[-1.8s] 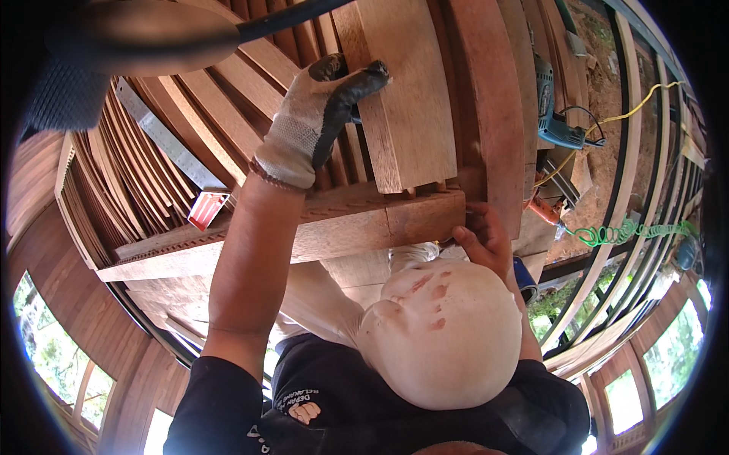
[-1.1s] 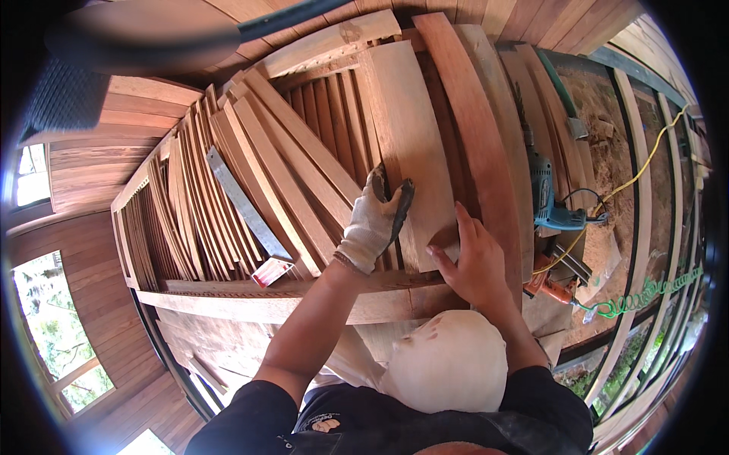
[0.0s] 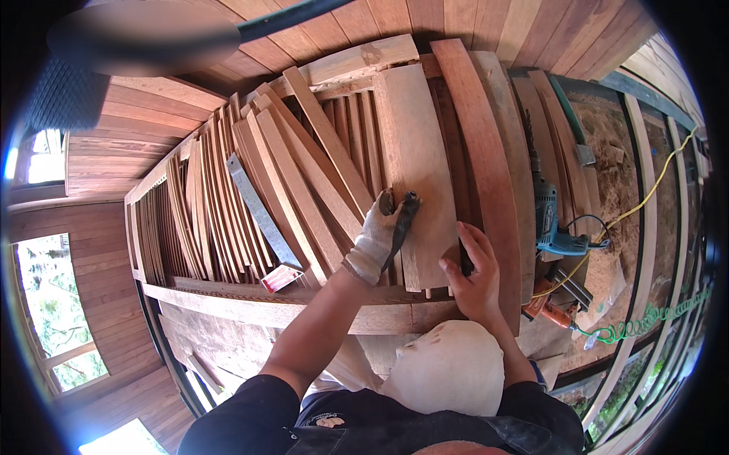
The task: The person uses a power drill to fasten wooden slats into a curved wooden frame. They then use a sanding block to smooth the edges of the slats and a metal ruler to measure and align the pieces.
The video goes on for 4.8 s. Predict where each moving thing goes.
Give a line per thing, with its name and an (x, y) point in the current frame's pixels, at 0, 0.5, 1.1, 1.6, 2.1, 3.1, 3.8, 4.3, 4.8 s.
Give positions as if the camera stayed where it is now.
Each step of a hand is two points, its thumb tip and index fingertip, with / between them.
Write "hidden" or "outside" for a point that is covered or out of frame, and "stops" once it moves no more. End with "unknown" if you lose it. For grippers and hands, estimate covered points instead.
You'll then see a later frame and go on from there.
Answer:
wide light wooden board: (417, 171) (419, 171) (464, 166) (464, 174) stops
metal try square with orange handle: (261, 216) (261, 216) (254, 206) (283, 210) (294, 171) (395, 125) stops
bundle of wooden slats: (271, 191) (271, 191) (271, 191) (271, 191) (271, 191) (289, 189) (286, 188) (274, 162) (311, 238)
left hand: (414, 195)/(414, 199) (414, 191)/(405, 182) (295, 205)/(273, 189) (289, 217)/(269, 208) (297, 205)/(293, 190) (227, 198)/(230, 195) (260, 193)/(272, 182) (247, 194)/(261, 175) (291, 291)/(283, 267)
right hand: (446, 262)/(460, 225) (447, 256)/(466, 218) (491, 240)/(510, 204) (392, 238)/(393, 206) (309, 236)/(305, 215) (331, 193)/(359, 171) (258, 210)/(284, 180) (266, 230)/(284, 152) (318, 332)/(299, 257)

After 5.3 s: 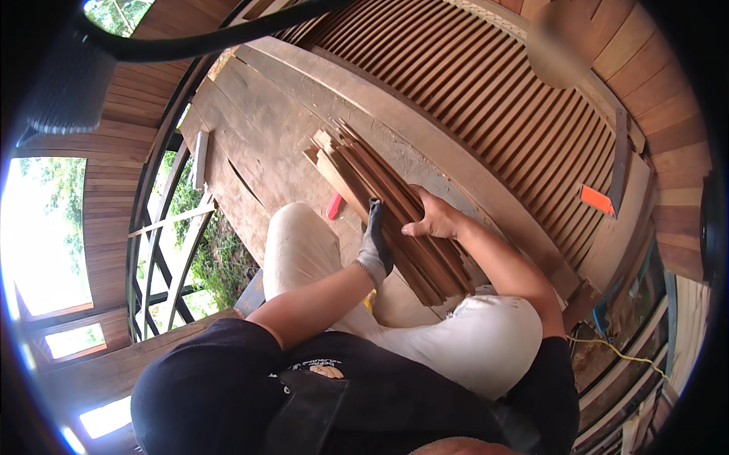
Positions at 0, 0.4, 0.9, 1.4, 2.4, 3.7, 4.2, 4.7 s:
wide light wooden board: (624, 222) (624, 222) (624, 222) (617, 215) (515, 350) (521, 354) stops
metal try square with orange handle: (620, 168) (620, 168) (620, 168) (620, 168) (570, 177) (579, 289) stops
bundle of wooden slats: (387, 214) (414, 209) (427, 218) stops
left hand: (376, 201)/(394, 196) (411, 196)/(424, 197) (435, 215)/(421, 220) (520, 185)/(527, 160) (501, 203)/(519, 180) (541, 233)/(542, 231) (545, 235)/(544, 231) (547, 238)/(547, 236)
right hand: (405, 232)/(403, 187) (423, 218)/(435, 189) (511, 225)/(519, 207) (596, 236)/(621, 234) (467, 358)/(483, 372) (595, 325)/(595, 319) (594, 317)/(594, 316) (590, 314)/(594, 317)

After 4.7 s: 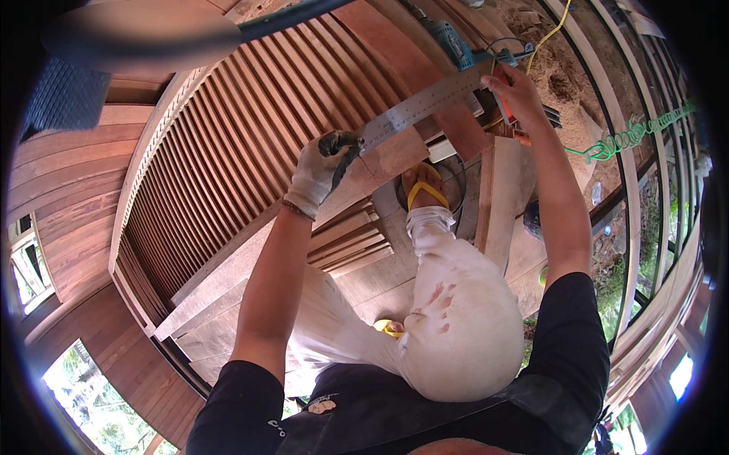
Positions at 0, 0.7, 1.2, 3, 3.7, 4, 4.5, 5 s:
metal try square with orange handle: (431, 100) (433, 102) (445, 132) (432, 108) (430, 108) (433, 107) (377, 34) outside
left hand: (353, 145)/(353, 141) (354, 147)/(356, 138) (366, 189)/(368, 161) (348, 152)/(352, 146) (348, 151)/(349, 145) (348, 153)/(349, 147) (297, 75)/(300, 73) (232, 18)/(227, 21)
right hand: (482, 78)/(493, 67) (487, 84)/(496, 65) (519, 109)/(516, 91) (500, 76)/(499, 61) (499, 74)/(498, 59) (498, 75)/(497, 60) (459, 8)/outside outside

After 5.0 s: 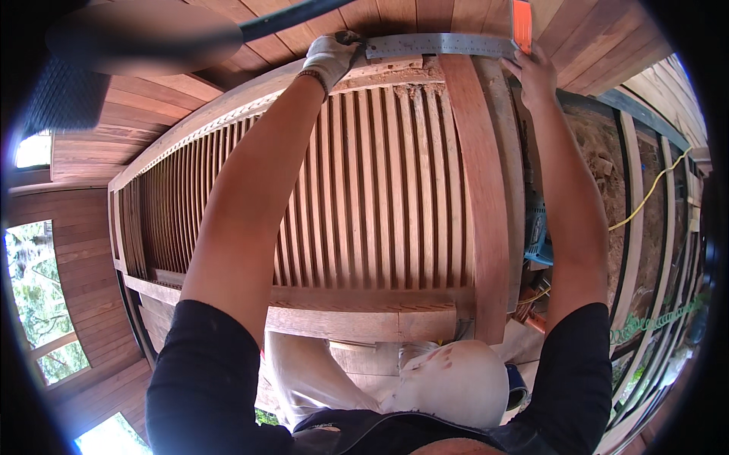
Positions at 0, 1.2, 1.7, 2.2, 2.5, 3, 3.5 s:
metal try square with orange handle: (444, 43) (445, 42) (447, 41) (448, 42) (450, 43) (483, 118) (532, 323)
left hand: (357, 43)/(350, 40) (360, 45)/(351, 43) (366, 47)/(368, 41) (354, 44)/(352, 40) (352, 45)/(345, 41) (354, 78)/(362, 68) (363, 279)/(370, 255)
right hand: (517, 49)/(519, 39) (519, 49)/(523, 40) (524, 52)/(526, 43) (522, 50)/(523, 40) (523, 50)/(524, 40) (576, 156)/(572, 137) (538, 386)/(543, 373)

